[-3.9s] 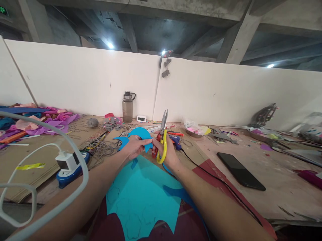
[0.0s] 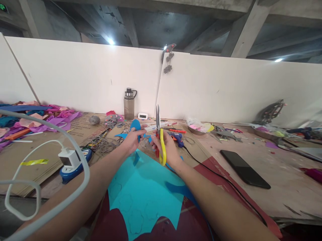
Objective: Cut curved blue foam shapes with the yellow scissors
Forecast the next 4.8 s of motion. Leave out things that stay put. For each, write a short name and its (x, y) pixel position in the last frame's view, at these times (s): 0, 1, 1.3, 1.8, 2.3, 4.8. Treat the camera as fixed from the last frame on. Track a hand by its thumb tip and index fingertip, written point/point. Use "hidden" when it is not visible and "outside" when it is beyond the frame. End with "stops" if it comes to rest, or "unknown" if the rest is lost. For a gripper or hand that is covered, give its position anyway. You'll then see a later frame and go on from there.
yellow and red handled scissors: (160, 139) (168, 133) (162, 135) (159, 138) (157, 140) (156, 140)
blue foam crescent: (135, 126) (142, 131) (135, 143) (137, 138) (139, 140) (133, 127)
left hand: (147, 131)/(146, 126) (144, 122)/(144, 128) (150, 134)/(149, 133) (145, 123)/(141, 125) (146, 124)/(141, 126) (129, 113)/(127, 115)
right hand: (150, 135)/(153, 133) (157, 133)/(161, 126) (151, 137)/(155, 130) (150, 133)/(153, 137) (150, 133)/(152, 140) (149, 135)/(151, 143)

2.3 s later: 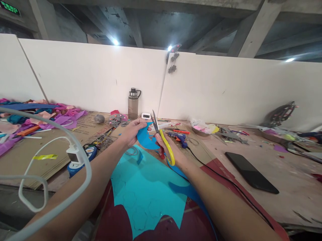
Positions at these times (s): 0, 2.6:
blue foam crescent: (143, 139) (137, 126)
left hand: (150, 123)/(145, 125) (133, 112)/(132, 114)

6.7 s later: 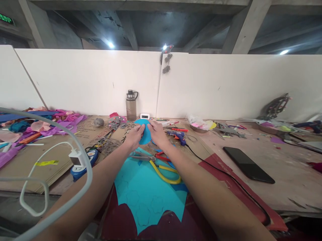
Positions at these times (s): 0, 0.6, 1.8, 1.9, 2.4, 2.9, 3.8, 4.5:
blue foam crescent: (145, 129) (145, 123) (134, 120) (133, 120) (134, 121) (134, 121) (130, 121) (129, 120)
blue foam crescent: hidden hidden (139, 134) (139, 134) (139, 134) (139, 134) (139, 134) (139, 123)
left hand: (147, 122)/(143, 130) (148, 123)/(144, 130) (136, 117)/(131, 112) (136, 117)/(130, 112) (136, 117)/(130, 114) (136, 117)/(130, 114) (129, 116)/(128, 116) (128, 116)/(128, 116)

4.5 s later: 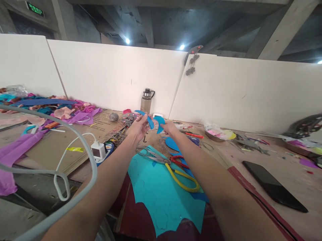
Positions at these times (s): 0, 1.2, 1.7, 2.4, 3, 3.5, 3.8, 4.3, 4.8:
blue foam crescent: (147, 118) (164, 125) (162, 126) (164, 124) (165, 123) (164, 122) (160, 120) (160, 120) (165, 119)
blue foam crescent: (160, 123) (177, 131) (177, 132) (177, 127) (185, 127) (185, 126) (182, 124) (184, 124) (189, 124)
left hand: (147, 114)/(147, 114) (165, 125)/(163, 123) (165, 124)/(163, 122) (165, 120)/(161, 124) (165, 123)/(166, 119) (163, 124)/(165, 113) (158, 117)/(160, 112) (152, 111)/(159, 110) (162, 117)/(166, 119)
right hand: (159, 118)/(159, 116) (166, 130)/(164, 122) (167, 130)/(166, 120) (171, 127)/(171, 134) (171, 125)/(172, 131) (170, 127)/(171, 130) (171, 128)/(170, 124) (169, 128)/(170, 121) (167, 129)/(166, 121)

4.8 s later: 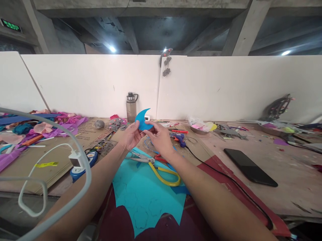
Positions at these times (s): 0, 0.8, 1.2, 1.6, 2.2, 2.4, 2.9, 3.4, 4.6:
blue foam crescent: (142, 121) (138, 119) (137, 119) (137, 119) (138, 118) (138, 117) (151, 123) (149, 122) (152, 125)
blue foam crescent: (142, 123) (138, 120) (138, 120) (138, 120) (139, 119) (138, 118) (151, 124) (149, 123) (152, 126)
left hand: (139, 119)/(144, 121) (142, 122)/(142, 123) (143, 122)/(143, 122) (143, 122)/(144, 122) (143, 123)/(144, 122) (143, 122)/(143, 123) (153, 132)/(153, 131) (149, 127)/(148, 132) (149, 130)/(148, 135)
right hand: (144, 130)/(143, 123) (145, 129)/(146, 123) (148, 127)/(148, 127) (148, 127)/(148, 124) (147, 129)/(146, 127) (146, 129)/(146, 127) (151, 124)/(158, 133) (147, 127)/(150, 127) (148, 130)/(145, 121)

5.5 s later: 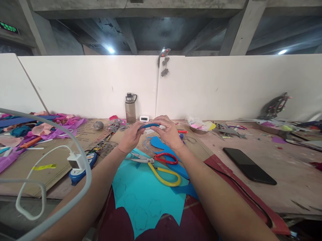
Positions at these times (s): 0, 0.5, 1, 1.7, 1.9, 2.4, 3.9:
blue foam crescent: (149, 125) (145, 123) (144, 124) (150, 122) (151, 122) (142, 123) (134, 119)
blue foam crescent: (149, 126) (145, 123) (144, 125) (150, 123) (151, 122) (142, 123) (134, 120)
left hand: (145, 128)/(146, 129) (145, 125)/(144, 130) (146, 125)/(143, 131) (140, 120)/(146, 130) (140, 122)/(147, 131) (150, 127)/(149, 133) (139, 119)/(136, 127)
right hand: (150, 126)/(148, 124) (151, 123)/(155, 128) (150, 124)/(153, 129) (156, 122)/(158, 126) (156, 122)/(158, 126) (149, 123)/(154, 130) (143, 126)/(144, 128)

